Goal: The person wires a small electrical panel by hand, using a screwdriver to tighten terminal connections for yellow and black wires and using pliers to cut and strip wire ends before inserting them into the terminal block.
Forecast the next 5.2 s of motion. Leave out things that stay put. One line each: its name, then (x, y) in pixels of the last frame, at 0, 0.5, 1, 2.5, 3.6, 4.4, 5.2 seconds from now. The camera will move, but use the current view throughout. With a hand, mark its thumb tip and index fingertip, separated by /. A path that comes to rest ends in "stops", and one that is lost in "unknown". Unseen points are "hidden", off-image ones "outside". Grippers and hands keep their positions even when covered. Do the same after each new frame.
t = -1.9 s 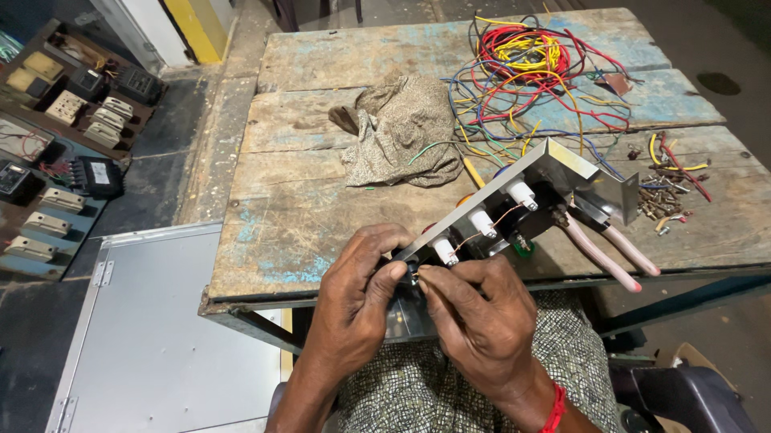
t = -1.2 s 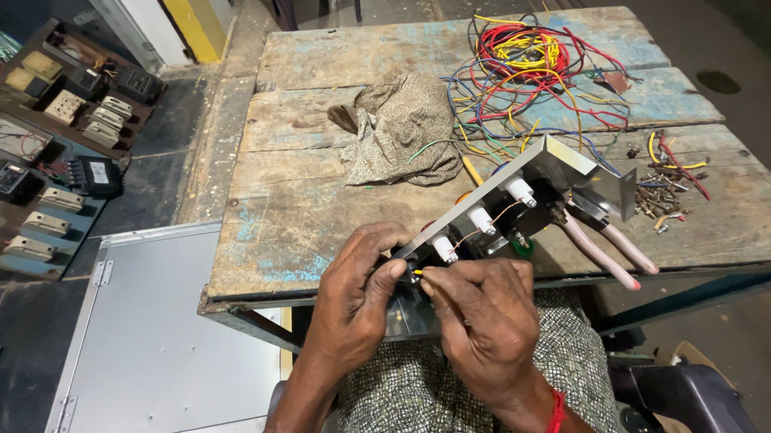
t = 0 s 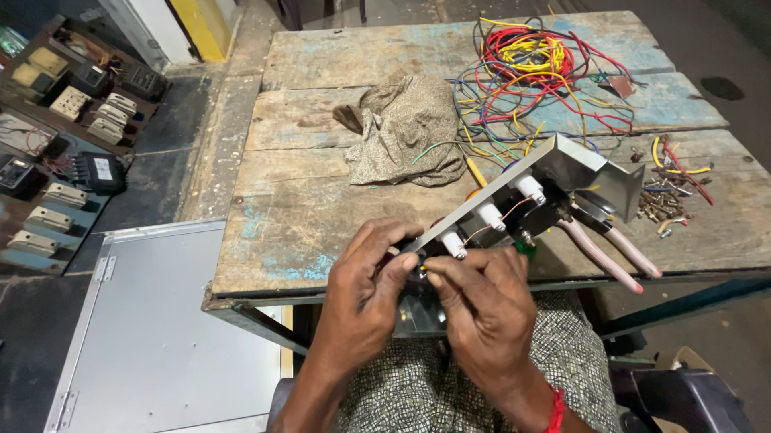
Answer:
metal electrical panel with lamps and meters: (506, 223) (477, 212) (462, 212) (443, 221) (453, 220) stops
green-handled screwdriver with yellow shaft: (490, 191) (490, 191) (490, 191) (536, 208) (555, 273) stops
short yellow wire: (424, 269) (431, 243) (429, 239) (438, 245) (450, 251) stops
left hand: (412, 255)/(420, 231) (410, 281)/(411, 216) (437, 299)/(410, 208) (419, 286)/(407, 233) (452, 317)/(429, 233) stops
right hand: (430, 275)/(431, 258) (439, 247)/(436, 230) (438, 243)/(429, 227) (557, 220)/(568, 227) (586, 298)/(597, 268) (591, 300)/(597, 269) (591, 305)/(596, 270)

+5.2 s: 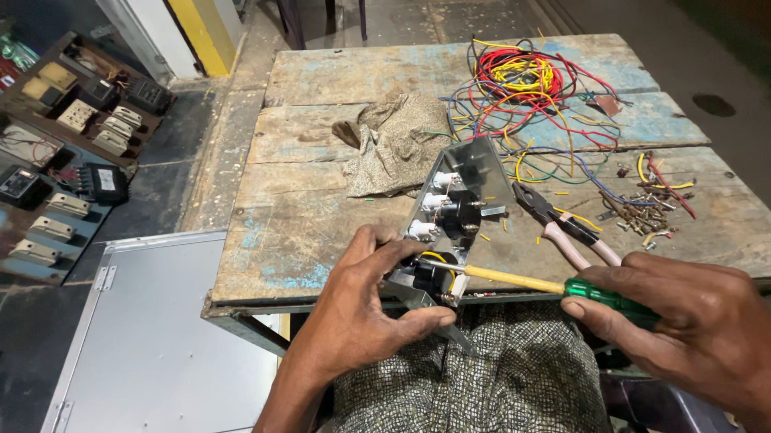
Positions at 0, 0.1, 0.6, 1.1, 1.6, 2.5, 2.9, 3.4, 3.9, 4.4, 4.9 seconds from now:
green-handled screwdriver with yellow shaft: (545, 285) (545, 285) (548, 287) (558, 286) (563, 281) (562, 289) (563, 290) (562, 291) (560, 316) (563, 288) (561, 290)
left hand: (449, 326)/(422, 243) (447, 326)/(421, 245) (451, 328)/(424, 245) (460, 334)/(428, 250) (461, 336)/(431, 250) (463, 339)/(432, 251) (463, 339)/(434, 252) (462, 340)/(430, 251) (465, 342)/(433, 250) (456, 338)/(428, 248) (457, 342)/(429, 248)
right hand: (577, 312)/(582, 279) (574, 308)/(583, 278) (580, 312)/(586, 277) (604, 321)/(599, 274) (611, 317)/(596, 277) (604, 325)/(590, 294) (606, 326)/(591, 290) (598, 325)/(586, 288) (597, 302)/(597, 297) (597, 320)/(592, 281) (597, 321)/(587, 283)

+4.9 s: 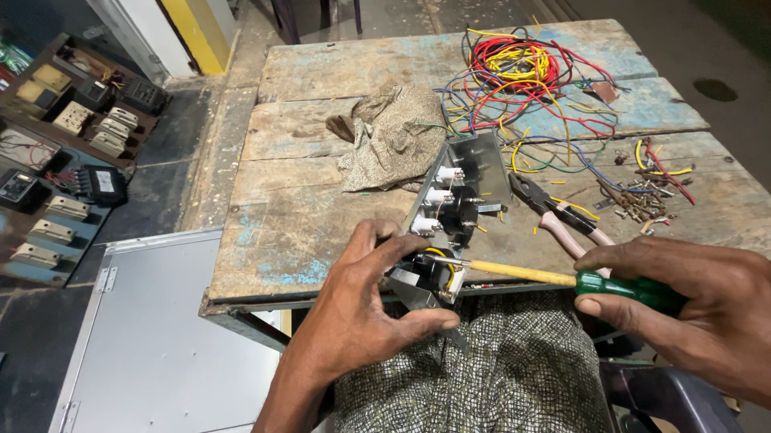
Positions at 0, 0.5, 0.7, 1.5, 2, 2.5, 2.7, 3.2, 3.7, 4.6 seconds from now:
green-handled screwdriver with yellow shaft: (558, 279) (560, 277) (560, 273) (562, 274) (563, 274) (559, 279) (574, 239) (461, 235) (420, 255) (425, 270)
left hand: (453, 332)/(424, 240) (456, 333)/(429, 239) (456, 332)/(427, 239) (456, 331)/(415, 246) (456, 329)/(404, 230) (456, 330)/(400, 226) (455, 331)/(401, 230) (457, 335)/(401, 232) (456, 333)/(397, 227) (450, 339)/(400, 236)
right hand: (594, 308)/(584, 271) (594, 305)/(589, 262) (598, 304)/(586, 257) (596, 306)/(590, 262) (602, 309)/(595, 269) (595, 305)/(590, 275) (622, 264)/(606, 237) (461, 281)/(456, 263) (434, 277)/(435, 260) (439, 285)/(430, 255)

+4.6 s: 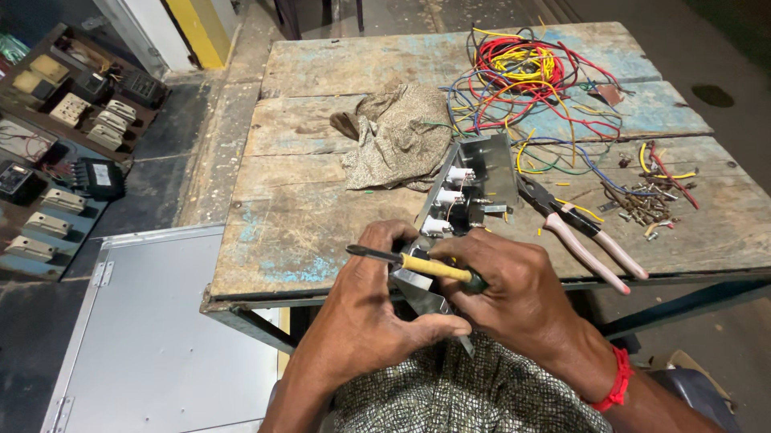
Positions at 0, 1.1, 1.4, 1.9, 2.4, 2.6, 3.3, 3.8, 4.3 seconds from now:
green-handled screwdriver with yellow shaft: (434, 268) (519, 215) (565, 196) (544, 201) (537, 285) (540, 294) (536, 291) (538, 293) (542, 293)
left hand: (460, 338)/(409, 233) (465, 333)/(412, 229) (469, 333)/(420, 230) (461, 335)/(424, 245) (458, 330)/(421, 232) (454, 330)/(421, 241) (456, 332)/(423, 242) stops
right hand: (448, 284)/(439, 253) (471, 237)/(482, 257) (560, 190)/(556, 232) (539, 202)/(523, 236) (571, 322)/(565, 285) (578, 335)/(562, 290) (572, 328)/(554, 287) (562, 327)/(575, 280) (565, 328)/(578, 285)

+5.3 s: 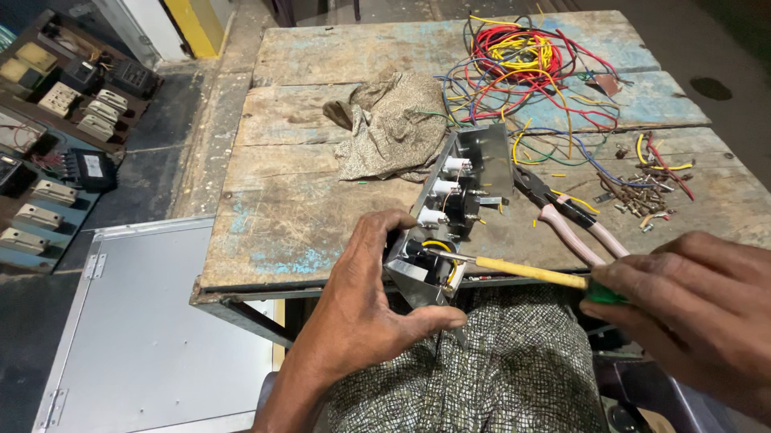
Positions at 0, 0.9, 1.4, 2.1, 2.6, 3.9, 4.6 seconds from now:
metal electrical panel with lamps and meters: (451, 216) (424, 213) (429, 214) (431, 213) (433, 212) (437, 214) (440, 215)
green-handled screwdriver with yellow shaft: (557, 278) (526, 278) (528, 283) (522, 295) (521, 294) (522, 298) (522, 304)
short yellow wire: (448, 249) (417, 238) (421, 241) (421, 240) (423, 240) (426, 243) (429, 243)
left hand: (462, 324)/(407, 217) (425, 306)/(381, 210) (437, 317)/(385, 201) (437, 316)/(381, 200) (436, 316)/(393, 212) (439, 321)/(392, 210) (444, 324)/(397, 208)
right hand: (594, 312)/(602, 271) (550, 308)/(568, 277) (554, 314)/(564, 278) (561, 338)/(562, 294) (560, 337)/(552, 291) (562, 343)/(553, 297) (559, 345)/(552, 303)

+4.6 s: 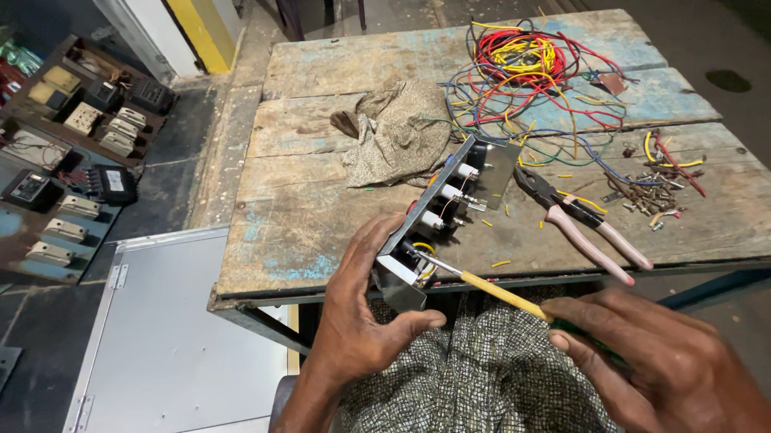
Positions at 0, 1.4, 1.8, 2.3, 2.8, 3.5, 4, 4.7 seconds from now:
metal electrical panel with lamps and meters: (440, 221) (443, 223) (443, 223) (444, 222) (443, 225) (422, 212) (416, 205) (410, 207)
green-handled screwdriver with yellow shaft: (526, 307) (524, 317) (528, 317) (529, 315) (535, 325) (519, 233) stops
short yellow wire: (430, 249) (433, 253) (433, 252) (433, 251) (433, 254) (412, 240) (416, 247) hidden
left hand: (447, 327)/(398, 216) (449, 330)/(404, 221) (450, 329)/(403, 219) (451, 330)/(403, 219) (447, 331)/(400, 221) (412, 301)/(371, 211) (423, 309)/(373, 213) (424, 312)/(374, 213)
right hand: (565, 347)/(556, 305) (558, 362)/(555, 324) (565, 356)/(550, 315) (564, 356)/(554, 318) (564, 330)/(543, 322) (537, 257)/(531, 232) (400, 261)/(399, 229) (388, 250)/(396, 234)

